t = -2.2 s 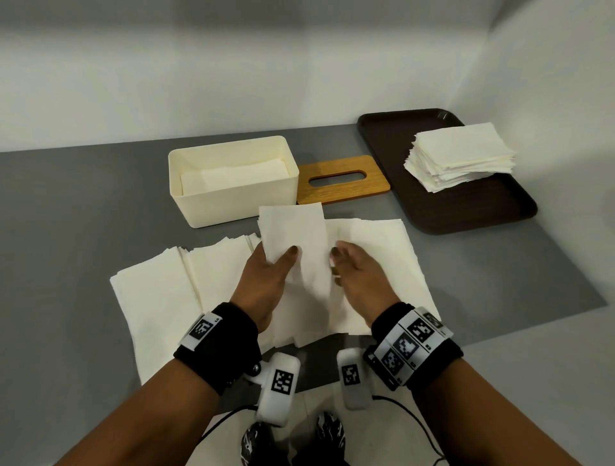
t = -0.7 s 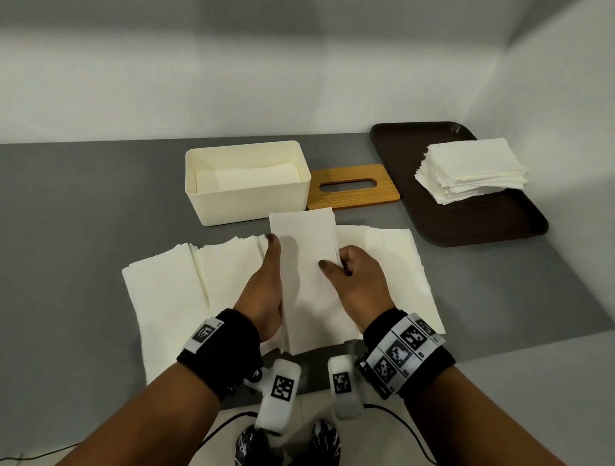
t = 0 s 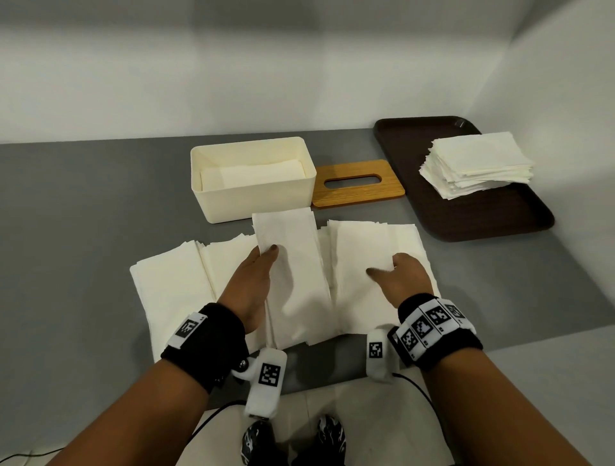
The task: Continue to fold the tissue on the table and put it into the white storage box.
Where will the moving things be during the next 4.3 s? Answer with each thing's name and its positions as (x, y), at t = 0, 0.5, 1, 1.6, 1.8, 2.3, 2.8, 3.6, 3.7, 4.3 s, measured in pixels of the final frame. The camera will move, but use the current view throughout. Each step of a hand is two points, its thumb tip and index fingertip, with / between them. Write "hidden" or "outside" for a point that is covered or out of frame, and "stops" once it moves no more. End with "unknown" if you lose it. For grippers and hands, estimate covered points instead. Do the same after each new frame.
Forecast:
stack of folded white tissues: (294, 277) (294, 279) (305, 280) (309, 275) (294, 276) (322, 277) (278, 272) (280, 277) (285, 277) (317, 270)
left hand: (277, 247)/(285, 240) (274, 248)/(284, 243) (291, 247)/(300, 243) (290, 237)/(299, 239) (295, 236)/(317, 242) (308, 247)/(316, 245) (264, 240)/(275, 232) (263, 244)/(276, 238) (268, 242)/(281, 238) (288, 226)/(312, 235)
right hand: (369, 267)/(387, 271) (396, 259)/(396, 262) (379, 248)/(377, 252) (398, 229)/(392, 227) (358, 249)/(353, 254) (350, 258)/(348, 263) (371, 288)/(395, 290) (413, 257)/(417, 262) (418, 248)/(417, 251) (336, 254)/(334, 254)

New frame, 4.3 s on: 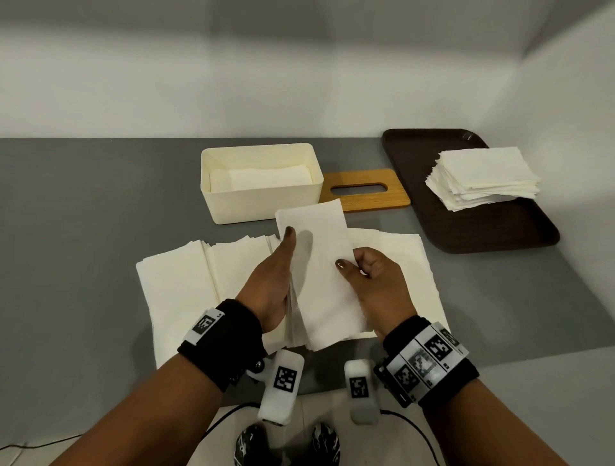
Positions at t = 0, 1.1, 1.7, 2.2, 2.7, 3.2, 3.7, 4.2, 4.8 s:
stack of folded white tissues: (320, 275) (278, 277) (283, 278) (292, 278) (322, 271) (317, 273) (310, 276) (276, 190) (262, 163)
left hand: (294, 230)/(317, 240) (267, 253)/(274, 244) (270, 254)/(279, 250) (277, 250)/(287, 245) (281, 226)/(308, 237) (305, 236)/(318, 235) (293, 228)/(292, 217) (224, 187)/(219, 187) (205, 184)/(205, 186)
right hand: (340, 260)/(338, 260) (344, 270)/(354, 235) (384, 224)/(385, 225) (410, 239)/(416, 243) (336, 255)/(336, 258) (341, 225)/(315, 243) (310, 272)/(307, 259) (321, 200)/(317, 186) (292, 165)/(292, 157)

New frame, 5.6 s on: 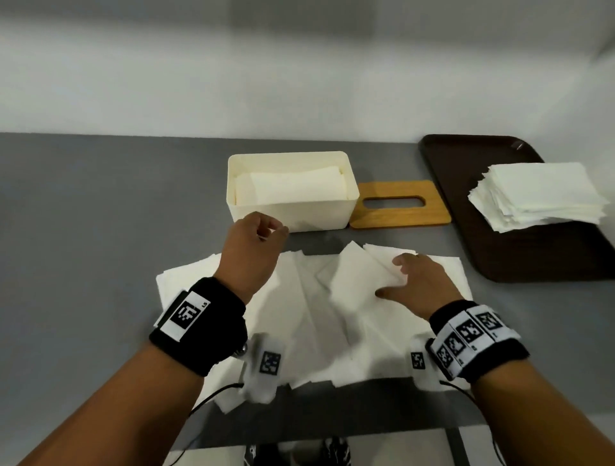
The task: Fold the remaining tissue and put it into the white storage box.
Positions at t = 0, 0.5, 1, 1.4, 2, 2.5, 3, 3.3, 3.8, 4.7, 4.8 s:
stack of folded white tissues: (370, 303) (381, 282) (339, 304) (342, 307) (346, 310) (373, 313) (381, 314) (380, 318) (385, 319) (377, 315) (376, 315)
left hand: (280, 224)/(281, 228) (348, 272)/(339, 287) (329, 275)/(337, 269) (333, 277)/(339, 273) (339, 282)/(345, 278) (359, 273)/(371, 275) (374, 275)/(380, 269) (383, 296)/(381, 274) (387, 309)/(387, 287) (347, 274)/(355, 271) (345, 273)/(357, 278)
right hand: (375, 293)/(393, 267) (388, 280)/(397, 281) (438, 307)/(457, 300) (442, 316)/(471, 309) (465, 323)/(476, 327) (473, 306)/(475, 298) (392, 310)/(390, 298) (427, 263)/(430, 240) (426, 245)/(423, 252) (419, 245)/(419, 242) (424, 246)/(421, 243)

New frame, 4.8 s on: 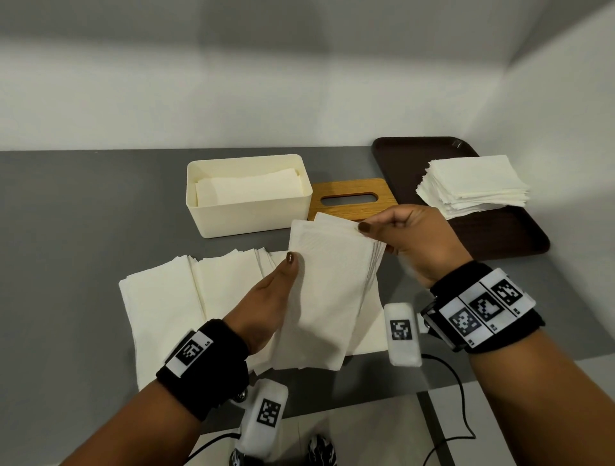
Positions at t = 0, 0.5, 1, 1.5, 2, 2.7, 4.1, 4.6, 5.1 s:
stack of folded white tissues: (326, 293) (305, 286) (282, 286) (300, 287) (292, 298) (264, 292) (291, 288) (279, 272) (257, 208)
left hand: (294, 256)/(310, 263) (269, 246)/(295, 253) (265, 235)/(290, 244) (264, 238)/(292, 245) (285, 265)/(292, 256) (251, 257)/(258, 246) (273, 251)/(283, 245) (264, 238)/(269, 224) (201, 206)/(194, 204)
right hand: (359, 225)/(359, 224) (357, 237)/(347, 226) (358, 230)/(337, 210) (316, 246)/(308, 233) (330, 246)/(333, 248) (349, 294)/(366, 287) (315, 261)/(321, 256) (292, 305)/(291, 287) (309, 214)/(299, 201)

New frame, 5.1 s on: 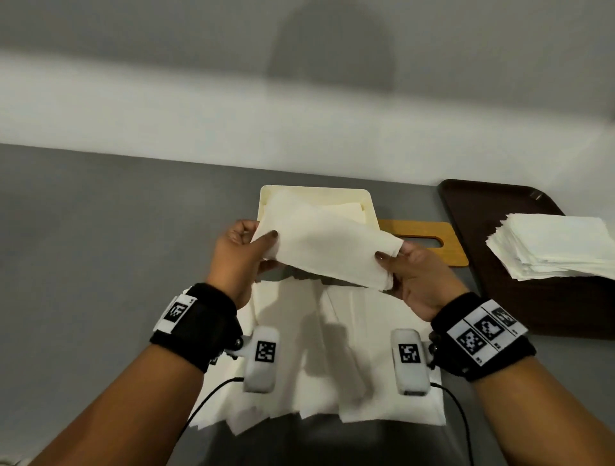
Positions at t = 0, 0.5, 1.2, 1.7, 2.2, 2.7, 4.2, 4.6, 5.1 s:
stack of folded white tissues: (328, 244) (317, 203) (322, 221) stops
stack of folded white tissues: hidden hidden (401, 348) (401, 348) (402, 333) (332, 317) (351, 332) (329, 329) (318, 329)
left hand: (274, 234)/(268, 232) (257, 220)/(259, 223) (309, 245)/(309, 253) (355, 305)/(352, 312) (387, 320)/(374, 311) (329, 294)/(336, 289) (320, 280)/(349, 294) (320, 292)/(332, 290) (309, 293)/(322, 293)
right hand: (377, 257)/(368, 241) (354, 201)/(351, 190) (424, 276)/(428, 279) (396, 321)/(419, 311) (417, 309)/(411, 294) (393, 333)/(420, 340) (370, 323)/(371, 326) (409, 332)/(429, 332) (409, 343)/(434, 328)

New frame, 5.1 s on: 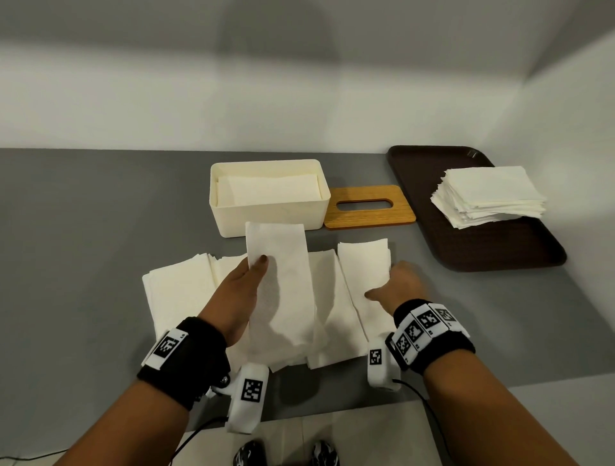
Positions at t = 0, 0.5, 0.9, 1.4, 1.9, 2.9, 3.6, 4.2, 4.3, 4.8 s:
stack of folded white tissues: (281, 291) (284, 292) (314, 284) (289, 288) (241, 278) (283, 280) (262, 254) (264, 184) (273, 170) (271, 182)
left hand: (266, 258)/(280, 257) (266, 255)/(282, 257) (269, 236)/(297, 247) (273, 262)/(284, 257) (227, 256)/(240, 250) (227, 236)/(258, 246) (246, 227)/(256, 218) (218, 186)/(216, 188) (208, 177)/(208, 182) (212, 197)/(210, 195)
right hand: (367, 294)/(388, 278) (406, 252)/(409, 246) (326, 274)/(321, 261) (321, 265)/(323, 273) (321, 310)/(344, 304) (293, 266)/(287, 262) (270, 282)/(273, 269) (312, 195)/(312, 184) (318, 177)/(319, 167) (300, 179)/(302, 170)

